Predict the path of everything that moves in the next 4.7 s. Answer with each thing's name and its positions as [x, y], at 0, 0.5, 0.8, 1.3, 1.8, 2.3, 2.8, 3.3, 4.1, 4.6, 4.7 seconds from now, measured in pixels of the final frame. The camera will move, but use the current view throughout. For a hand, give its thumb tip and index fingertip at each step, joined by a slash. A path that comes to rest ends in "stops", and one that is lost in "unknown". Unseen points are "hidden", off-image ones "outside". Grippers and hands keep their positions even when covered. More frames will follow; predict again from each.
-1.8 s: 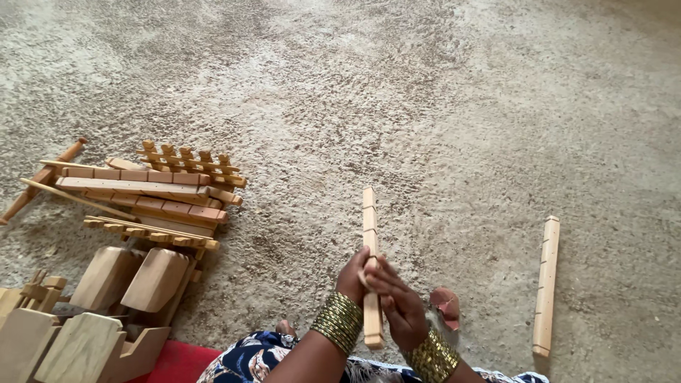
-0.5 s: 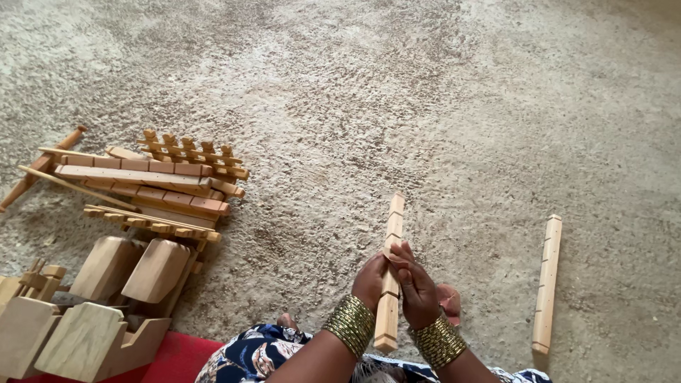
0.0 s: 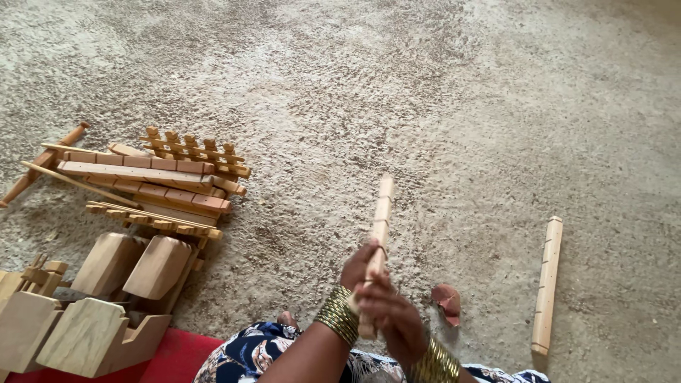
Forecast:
notched light wooden bar: [378, 253] [360, 247] [376, 257] [355, 249] [385, 266] [400, 274] [399, 277] [396, 261] [382, 260] [368, 261] [367, 261]
small tan sandpaper piece: [358, 299] [348, 305] [362, 280] [349, 309] [382, 253] [414, 242] [407, 253] [398, 253] [386, 253] [377, 254] [377, 254]
left hand: [368, 244]/[381, 251] [352, 236]/[365, 248] [365, 244]/[378, 253] [347, 234]/[359, 247] [378, 254]/[391, 259] [394, 262]/[404, 276] [398, 269]/[409, 276] [409, 257]/[422, 269] [371, 244]/[388, 251] [352, 241]/[370, 246] [353, 241]/[381, 244]
right hand: [384, 316]/[365, 308] [369, 313]/[353, 310] [378, 289]/[366, 288] [368, 326]/[352, 315] [397, 270]/[382, 268] [419, 253]/[411, 248] [413, 258]/[402, 258] [411, 258]/[408, 248] [397, 268]/[390, 254] [390, 268]/[384, 253] [390, 270]/[383, 253]

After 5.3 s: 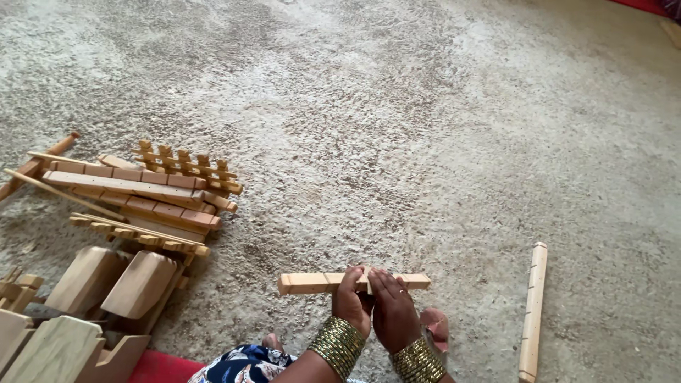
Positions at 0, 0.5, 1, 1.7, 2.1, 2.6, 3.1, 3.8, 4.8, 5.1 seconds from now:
notched light wooden bar: [354, 282] [351, 278] [352, 279] [355, 276] [353, 277] [348, 273] [352, 272] [349, 273] [315, 261] [295, 252]
small tan sandpaper piece: [366, 278] [408, 273] [399, 268] [390, 269] [370, 270] [415, 269] [383, 269] [396, 266] [404, 267] [372, 286]
left hand: [356, 270]/[363, 266] [344, 267]/[352, 263] [335, 266]/[347, 270] [343, 264]/[351, 265] [345, 263]/[354, 261] [343, 261]/[344, 258] [352, 267]/[349, 260] [342, 256]/[343, 257] [329, 246]/[333, 247] [305, 251]/[314, 251]
right hand: [374, 296]/[373, 275] [416, 280]/[411, 264] [410, 277]/[401, 261] [402, 283]/[392, 264] [389, 287]/[374, 270] [420, 273]/[415, 262] [396, 284]/[386, 269] [405, 282]/[398, 262] [410, 279]/[403, 265] [383, 298]/[373, 279]

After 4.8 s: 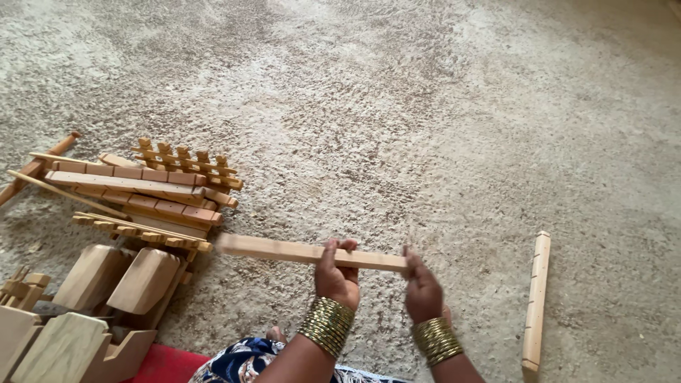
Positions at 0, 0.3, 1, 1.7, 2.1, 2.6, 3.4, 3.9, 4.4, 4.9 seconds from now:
notched light wooden bar: [317, 254] [297, 246] [344, 251] [374, 256] [366, 256] [404, 283] [401, 282] [400, 290] [386, 279] [410, 283]
small tan sandpaper piece: [406, 259] [374, 278] [357, 308] [371, 277] [365, 278] [406, 256] [413, 253] [409, 258] [403, 264] [398, 270]
left hand: [331, 240]/[335, 240] [307, 245]/[316, 244] [332, 239]/[355, 245] [362, 258]/[381, 269] [357, 253]/[375, 260] [394, 279]/[406, 287] [398, 283]/[400, 293] [397, 296]/[399, 300] [382, 283]/[389, 288] [396, 283]/[410, 277]
right hand: [413, 270]/[405, 257] [386, 290]/[375, 271] [370, 312]/[354, 303] [379, 294]/[374, 281] [370, 294]/[369, 280] [406, 265]/[406, 252] [414, 265]/[413, 247] [404, 269]/[402, 252] [383, 283]/[378, 270] [406, 270]/[407, 264]

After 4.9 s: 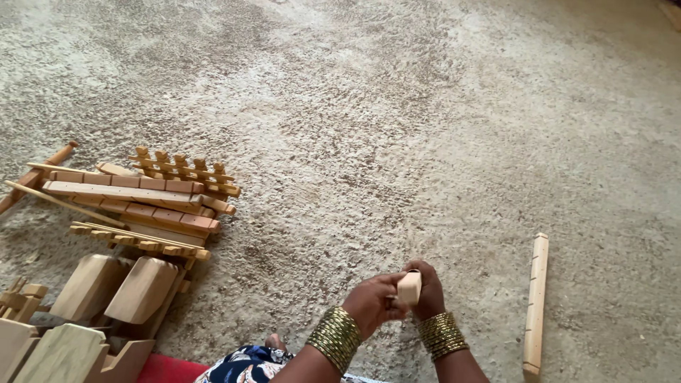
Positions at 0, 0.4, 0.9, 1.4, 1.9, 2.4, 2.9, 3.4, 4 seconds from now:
notched light wooden bar: [410, 287] [380, 277] [374, 274] [370, 273] [367, 274] [370, 274] [370, 271] [369, 275] [358, 262]
small tan sandpaper piece: [397, 274] [393, 278] [424, 271] [387, 268] [373, 274] [426, 276] [393, 266] [372, 272] hidden
left hand: [395, 287]/[409, 281] [380, 265]/[388, 275] [373, 263]/[380, 263] [356, 261]/[365, 263] [358, 269]/[358, 262] [365, 277]/[362, 262] [359, 273]/[355, 261] [362, 277]/[361, 262] [354, 254]/[357, 253]
right hand: [405, 274]/[406, 268] [403, 281]/[389, 266] [434, 276]/[422, 260] [405, 274]/[389, 260] [384, 276]/[373, 264] [434, 277]/[423, 267] [408, 276]/[390, 260] [385, 284]/[373, 263] [410, 277]/[399, 269]

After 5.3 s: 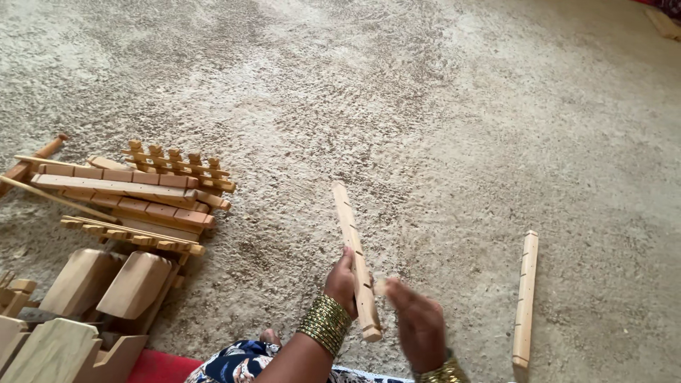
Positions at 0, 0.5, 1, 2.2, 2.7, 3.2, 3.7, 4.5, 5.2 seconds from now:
notched light wooden bar: [355, 259] [381, 288] [358, 267] [371, 272] [366, 266] [394, 291] [350, 258] [357, 266] [363, 260]
small tan sandpaper piece: [381, 287] [384, 264] [354, 298] [368, 282] [391, 274] [400, 267] [341, 315] [356, 290] [348, 321]
left hand: [345, 250]/[364, 260] [377, 276]/[391, 281] [348, 256]/[365, 259] [355, 249]/[381, 271] [359, 254]/[376, 266] [385, 283]/[398, 289] [339, 250]/[356, 261] [345, 253]/[363, 263] [356, 255]/[367, 265]
right hand: [393, 297]/[384, 286] [385, 281]/[382, 265] [365, 314]/[356, 300] [375, 291]/[368, 281] [402, 285]/[400, 266] [412, 276]/[399, 262] [356, 327]/[343, 315] [369, 304]/[360, 292] [355, 325]/[344, 318]

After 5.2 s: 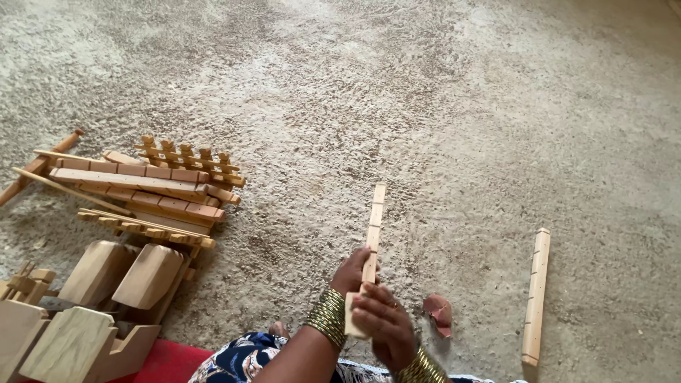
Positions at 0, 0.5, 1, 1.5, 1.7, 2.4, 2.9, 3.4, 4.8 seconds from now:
notched light wooden bar: [371, 255] [383, 269] [402, 292] [396, 291] [392, 278] [382, 265] [372, 263] [372, 265] [377, 265]
small tan sandpaper piece: [355, 316] [378, 274] [415, 256] [407, 269] [404, 267] [394, 261] [395, 260] [393, 270] [380, 259]
left hand: [364, 251]/[375, 261] [376, 263]/[387, 264] [398, 278]/[404, 288] [388, 277]/[396, 285] [385, 266]/[403, 271] [370, 251]/[381, 252] [366, 255]/[372, 252] [372, 267]/[374, 253] [371, 254]/[372, 246]
right hand: [362, 320]/[351, 313] [384, 292]/[381, 280] [417, 266]/[412, 254] [399, 271]/[406, 270] [430, 267]/[430, 264] [395, 273]/[400, 259] [397, 276]/[419, 248] [395, 282]/[395, 257] [392, 286]/[389, 256]

